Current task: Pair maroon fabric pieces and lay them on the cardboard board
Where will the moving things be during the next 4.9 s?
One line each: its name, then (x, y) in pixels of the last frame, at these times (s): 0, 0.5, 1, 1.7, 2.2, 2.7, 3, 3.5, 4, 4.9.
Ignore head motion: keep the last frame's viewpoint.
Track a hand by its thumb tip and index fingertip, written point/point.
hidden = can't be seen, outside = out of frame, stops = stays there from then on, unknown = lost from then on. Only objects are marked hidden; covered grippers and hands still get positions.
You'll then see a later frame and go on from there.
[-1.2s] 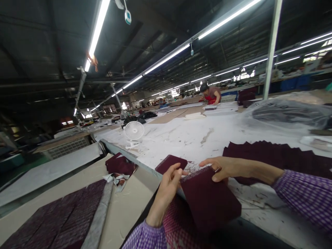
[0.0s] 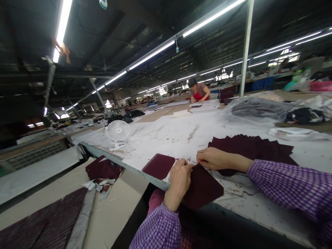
maroon fabric pocket piece: (201, 187) (201, 188) (198, 188) (192, 193) (194, 189) (220, 159) (220, 159) hidden hidden hidden
maroon fabric pocket piece: (159, 166) (159, 166) (159, 166) (159, 166) (159, 166) (158, 165) (177, 177) (191, 200) (193, 197) (202, 184)
left hand: (191, 169)/(195, 169) (191, 168)/(197, 170) (180, 174)/(184, 174) (175, 176)/(178, 177) (166, 178)/(164, 171) (158, 176)/(161, 175) (179, 190)/(184, 193) (181, 178)/(178, 177) (181, 178)/(180, 179) (190, 168)/(195, 165)
right hand: (201, 162)/(201, 165) (206, 161)/(201, 164) (206, 168)/(195, 171) (194, 170)/(178, 175) (190, 171)/(182, 169) (224, 139)/(224, 136) (198, 156)/(195, 158) (199, 188)/(193, 189) (204, 185)/(201, 183) (203, 158)/(201, 162)

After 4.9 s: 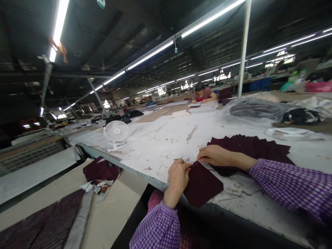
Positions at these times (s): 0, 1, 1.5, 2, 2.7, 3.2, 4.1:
maroon fabric pocket piece: (201, 185) (202, 185) (202, 184) (200, 184) (199, 186) (199, 187) (228, 155)
left hand: (189, 168)/(194, 166) (188, 166)/(193, 170) (187, 169)/(192, 170) (179, 172)/(183, 174) (172, 174)/(173, 171) (170, 174)/(174, 174) (175, 176)/(178, 175)

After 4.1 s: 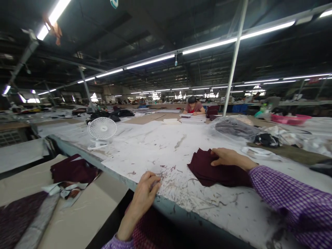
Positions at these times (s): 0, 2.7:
left hand: (159, 182)/(163, 181) (30, 238)/(31, 234)

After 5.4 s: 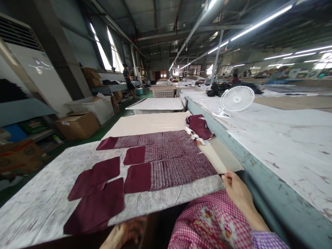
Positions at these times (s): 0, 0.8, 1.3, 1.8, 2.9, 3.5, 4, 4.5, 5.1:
bunch of overlapping maroon fabric pieces: (158, 174) (159, 175) (159, 174) (159, 173) (156, 171) (156, 169) (144, 162) (125, 155) (240, 142)
right hand: (224, 176)/(224, 172) (190, 175)/(193, 172) (189, 173)/(190, 168) (174, 166)/(179, 159) unknown

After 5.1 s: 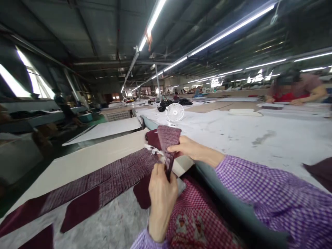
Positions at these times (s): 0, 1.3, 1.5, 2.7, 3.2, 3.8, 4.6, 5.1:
bunch of overlapping maroon fabric pieces: (169, 149) (233, 158) (237, 161) stops
maroon fabric pocket piece: hidden hidden hidden (253, 172) (262, 175) (320, 165) (318, 228) (311, 217)
left hand: (169, 172)/(169, 173) (238, 161)/(233, 148) (240, 161)/(228, 151) (216, 159)/(217, 162) (248, 174)/(251, 176) (259, 163)/(258, 164) (290, 175)/(286, 178) (296, 182)/(297, 178)
right hand: (168, 152)/(168, 149) (228, 148)/(214, 143) (229, 149)/(217, 142) (260, 191)/(252, 184) (263, 171)/(268, 179) (326, 165)/(314, 169) (314, 196)/(285, 178) (310, 191)/(286, 178)

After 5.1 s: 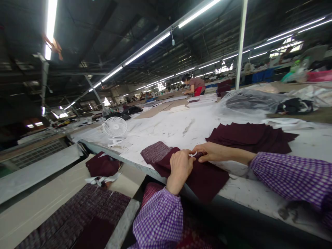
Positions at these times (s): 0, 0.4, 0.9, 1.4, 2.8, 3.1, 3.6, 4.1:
left hand: (195, 158)/(196, 154) (175, 156)/(180, 157) (192, 156)/(191, 153) (191, 157)/(195, 156) (190, 159)/(194, 157) (178, 162)/(183, 163) (177, 162)/(181, 163) (173, 164)/(178, 167)
right hand: (201, 160)/(192, 156) (205, 159)/(201, 157) (199, 159)/(192, 156) (202, 150)/(199, 153) (202, 156)/(195, 160) (205, 157)/(195, 161) (200, 158)/(185, 162) (200, 157)/(184, 162)

